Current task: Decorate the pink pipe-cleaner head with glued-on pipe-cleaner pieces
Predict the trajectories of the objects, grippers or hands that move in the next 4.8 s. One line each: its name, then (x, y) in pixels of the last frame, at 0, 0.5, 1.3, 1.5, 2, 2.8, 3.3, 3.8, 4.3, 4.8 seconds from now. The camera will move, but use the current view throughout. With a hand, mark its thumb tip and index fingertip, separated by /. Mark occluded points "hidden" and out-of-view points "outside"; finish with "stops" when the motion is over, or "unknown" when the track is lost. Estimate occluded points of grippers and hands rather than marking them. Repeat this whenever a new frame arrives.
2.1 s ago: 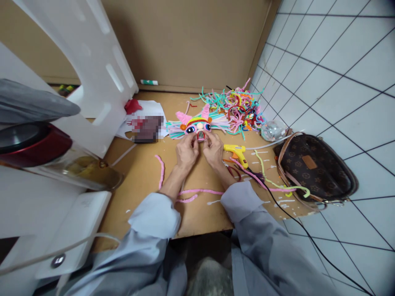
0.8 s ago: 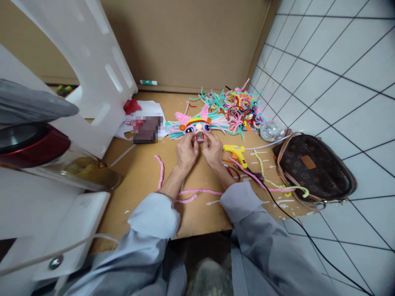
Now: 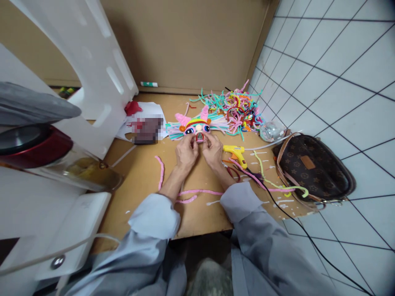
red-handled scissors: (231, 172) (231, 172) (227, 168) (224, 167) (209, 163) (207, 164) (208, 164) (208, 167) (205, 168) (210, 161)
long cream pipe cleaner: (183, 186) (181, 187) (187, 180) (191, 172) (183, 171) (179, 171) (179, 173) (183, 182) (185, 186) (178, 199)
left hand: (194, 142)/(196, 138) (194, 143)/(196, 138) (193, 145)/(190, 137) (191, 147)/(187, 139) (187, 146)/(182, 137) (192, 150)/(186, 140) (195, 157)/(194, 142) (201, 156)/(204, 145) (198, 148)/(201, 150) (194, 146)/(196, 150)
right hand: (206, 140)/(200, 133) (209, 142)/(204, 134) (229, 173)/(226, 171) (230, 174)/(226, 170) (200, 164)/(202, 156) (194, 169)/(200, 160) (195, 168)/(197, 163) (193, 167)/(200, 168) (194, 168)/(200, 169) (210, 164)/(211, 159)

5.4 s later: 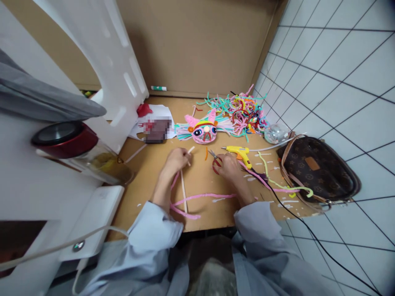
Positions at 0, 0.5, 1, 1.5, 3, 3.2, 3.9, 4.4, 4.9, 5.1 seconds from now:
red-handled scissors: (216, 160) (210, 169) (211, 180) stops
short cream pipe-cleaner piece: (191, 150) (194, 148) (207, 147) (205, 140) stops
left hand: (190, 157)/(190, 161) (196, 140)/(197, 143) (202, 149)/(202, 151) (204, 142)/(205, 143) (207, 143)/(204, 145) (207, 143)/(204, 146) (207, 142)/(203, 143) (204, 141)/(201, 144) stops
right hand: (216, 165)/(216, 160) (214, 172)/(207, 169) (212, 156)/(207, 155) (210, 141)/(205, 142) (210, 143)/(209, 141) (210, 142)/(209, 141) (210, 144)/(209, 141) (214, 142)/(211, 140) (217, 138)/(214, 137) (213, 140)/(210, 139)

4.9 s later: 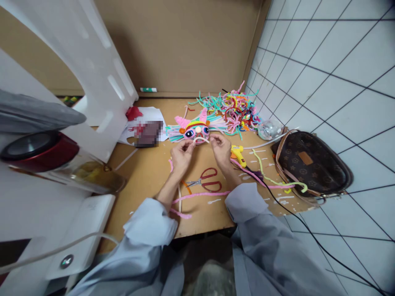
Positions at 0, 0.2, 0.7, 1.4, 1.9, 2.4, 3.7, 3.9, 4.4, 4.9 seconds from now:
left hand: (196, 143)/(194, 144) (196, 142)/(195, 144) (195, 141)/(193, 141) (190, 141)/(183, 142) (194, 141)/(195, 141) (195, 141)/(196, 142) (189, 138)/(179, 137) (193, 138)/(181, 137) (195, 138)/(184, 137) (196, 138)/(185, 137)

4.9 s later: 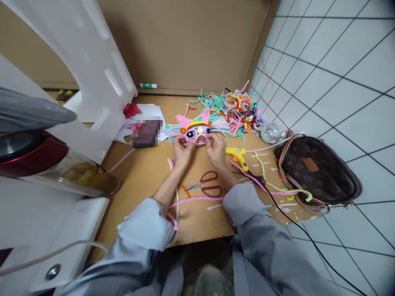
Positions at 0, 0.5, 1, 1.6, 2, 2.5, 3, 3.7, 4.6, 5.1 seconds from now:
yellow hot glue gun: (236, 155) (236, 155) (236, 155) (236, 155) (232, 152) (233, 151) (228, 136) (226, 138) stops
short cream pipe-cleaner piece: (201, 136) (201, 136) (200, 136) (197, 146) (196, 152) (192, 151) stops
left hand: (196, 139)/(185, 137) (196, 139)/(185, 138) (198, 140)/(184, 137) (196, 148)/(196, 147) (195, 145)/(195, 150) (193, 146)/(191, 149) (193, 144)/(191, 148) stops
right hand: (209, 141)/(204, 139) (209, 140)/(205, 139) (209, 140)/(205, 139) (199, 151)/(195, 154) (228, 152)/(237, 150) (233, 156)/(242, 154) (228, 144)/(233, 141) (227, 146)/(231, 144) (225, 147)/(228, 144) (225, 146)/(228, 144)

